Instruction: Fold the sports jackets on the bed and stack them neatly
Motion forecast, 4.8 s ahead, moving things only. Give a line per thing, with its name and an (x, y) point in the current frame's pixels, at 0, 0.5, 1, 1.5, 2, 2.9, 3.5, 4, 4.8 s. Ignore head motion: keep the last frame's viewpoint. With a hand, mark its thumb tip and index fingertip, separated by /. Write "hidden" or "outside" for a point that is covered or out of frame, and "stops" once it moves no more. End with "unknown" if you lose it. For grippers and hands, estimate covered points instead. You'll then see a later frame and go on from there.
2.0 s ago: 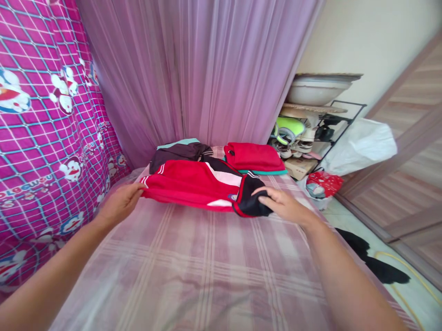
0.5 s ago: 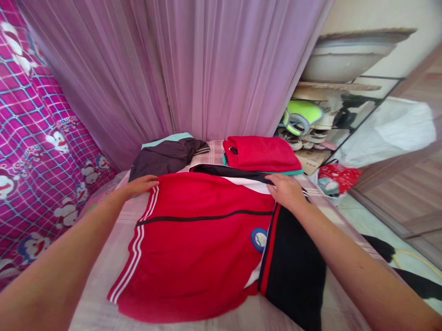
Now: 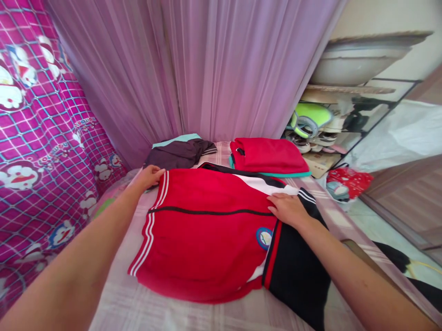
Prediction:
red, black and white sports jacket: (222, 228) (225, 227) (237, 220) (223, 225) (211, 226) (218, 226) (216, 225) (217, 229) (207, 224)
left hand: (165, 170)/(160, 172) (151, 226)/(152, 227) (158, 230)/(157, 222) (160, 238)/(156, 240) (129, 240)/(124, 229) (167, 223)/(167, 208) (167, 228)/(167, 210) stops
right hand: (270, 205)/(266, 199) (216, 191)/(214, 191) (160, 181)/(164, 176) (185, 150)/(184, 149) (186, 183)/(182, 176) (286, 221)/(290, 226) (286, 195)/(286, 184) (299, 226)/(298, 229) (275, 228)/(278, 236)

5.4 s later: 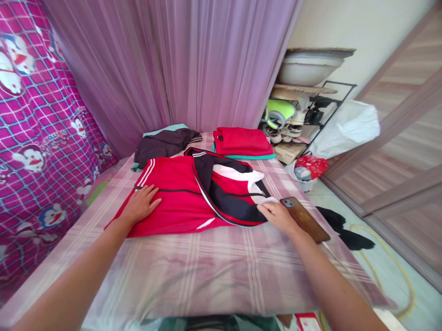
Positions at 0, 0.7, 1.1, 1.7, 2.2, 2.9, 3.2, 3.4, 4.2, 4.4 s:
red, black and white sports jacket: (197, 196) (198, 202) (197, 204) (200, 201) (207, 196) (198, 202) (195, 201) (196, 199) (201, 201) (200, 204)
left hand: (160, 199)/(158, 188) (156, 213)/(156, 202) (168, 161)/(167, 162) (181, 140)/(181, 143) (203, 108)/(198, 96) (193, 176)/(195, 175) (175, 171)/(175, 172) (156, 184)/(154, 187) (189, 185)/(186, 189) (205, 192)/(206, 193)
right hand: (257, 205)/(265, 218) (259, 170)/(260, 165) (254, 177)/(251, 175) (256, 175)/(253, 174) (257, 173)/(257, 172) (255, 174)/(254, 173) (259, 177)/(257, 173) (259, 203)/(255, 204) (230, 212)/(227, 189) (207, 201)/(206, 190)

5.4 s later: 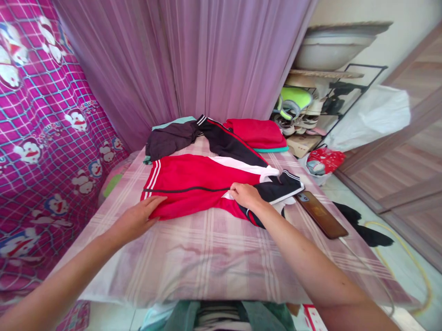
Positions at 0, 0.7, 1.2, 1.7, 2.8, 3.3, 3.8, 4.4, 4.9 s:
red, black and white sports jacket: (211, 186) (211, 185) (212, 159) (205, 166) (207, 188) (206, 190) (208, 194) (214, 187) (216, 187)
left hand: (160, 218)/(166, 201) (142, 179)/(144, 181) (159, 138)/(154, 138) (141, 176)/(142, 178) (155, 216)/(141, 220) (157, 213)/(147, 216) (164, 215)/(151, 216) (226, 143)/(228, 137) (229, 123)/(228, 123)
right hand: (231, 190)/(231, 193) (239, 210)/(239, 209) (260, 149)/(258, 148) (264, 184)/(257, 181) (297, 185)/(294, 184) (256, 176)/(258, 180) (272, 191)/(276, 187) (261, 179)/(260, 185) (260, 180)/(261, 184)

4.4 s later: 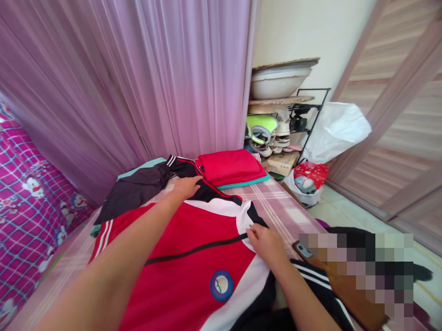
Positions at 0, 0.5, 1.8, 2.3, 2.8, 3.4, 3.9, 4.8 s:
red, black and white sports jacket: (190, 257) (191, 259) (181, 254) (188, 252) (192, 251) (190, 267) (189, 263) (190, 258)
left hand: (199, 188)/(202, 179) (198, 165)/(199, 164) (236, 209)/(235, 201) (238, 205)/(235, 197) (242, 202)/(239, 194) (206, 238)/(209, 224) (99, 268)/(103, 257) (124, 243)/(121, 240)
right hand: (249, 231)/(251, 238) (249, 231)/(251, 235) (254, 230)/(253, 224) (283, 233)/(282, 223) (276, 229)/(278, 234) (261, 232)/(260, 240) (243, 245)/(245, 249) (249, 249)/(250, 253)

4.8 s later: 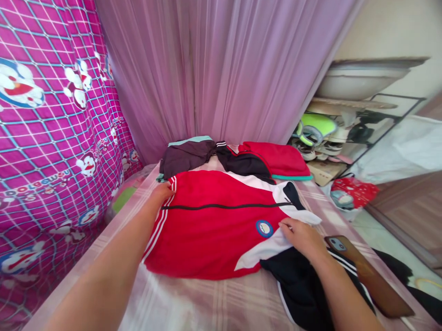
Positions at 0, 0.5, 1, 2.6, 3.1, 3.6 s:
right hand: (282, 224)/(280, 228) (263, 170)/(270, 159) (251, 175)/(247, 172) (301, 228)/(294, 222) (326, 263)/(318, 246) (334, 291)/(332, 283)

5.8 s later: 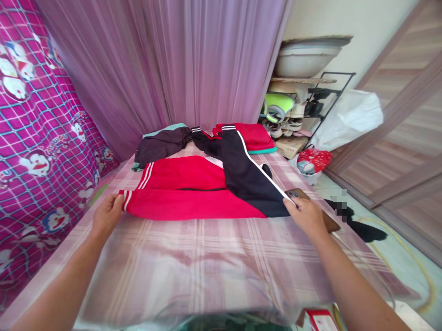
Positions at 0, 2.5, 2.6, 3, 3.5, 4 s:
right hand: (283, 199)/(285, 210) (281, 191)/(282, 192) (286, 191)/(287, 192) (283, 192)/(284, 192) (251, 202)/(249, 194) (258, 188)/(262, 184)

